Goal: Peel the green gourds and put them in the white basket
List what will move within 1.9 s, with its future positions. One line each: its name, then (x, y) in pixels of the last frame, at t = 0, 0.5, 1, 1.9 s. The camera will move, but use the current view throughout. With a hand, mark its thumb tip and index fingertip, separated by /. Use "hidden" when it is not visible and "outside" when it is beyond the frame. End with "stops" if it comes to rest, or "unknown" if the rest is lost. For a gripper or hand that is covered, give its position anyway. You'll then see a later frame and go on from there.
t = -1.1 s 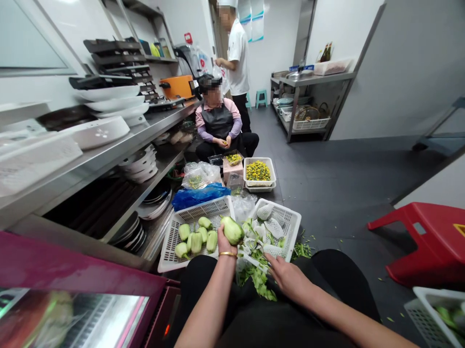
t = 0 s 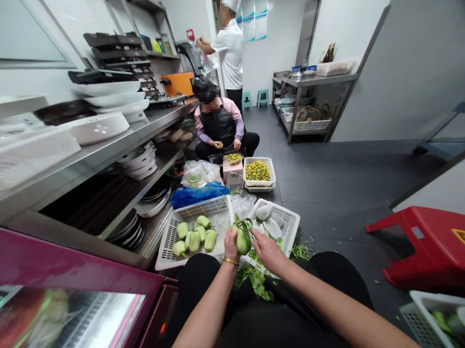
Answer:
green gourd: (243, 240) (241, 238) (241, 240) (236, 232)
metal vegetable peeler: (248, 226) (251, 224) (255, 230) (257, 241)
left hand: (236, 229)/(237, 225) (234, 228)/(236, 224) (234, 229)/(236, 224) (227, 226)/(233, 226)
right hand: (253, 244)/(248, 231) (255, 238)/(250, 227) (259, 240)/(253, 231) (265, 262)/(258, 247)

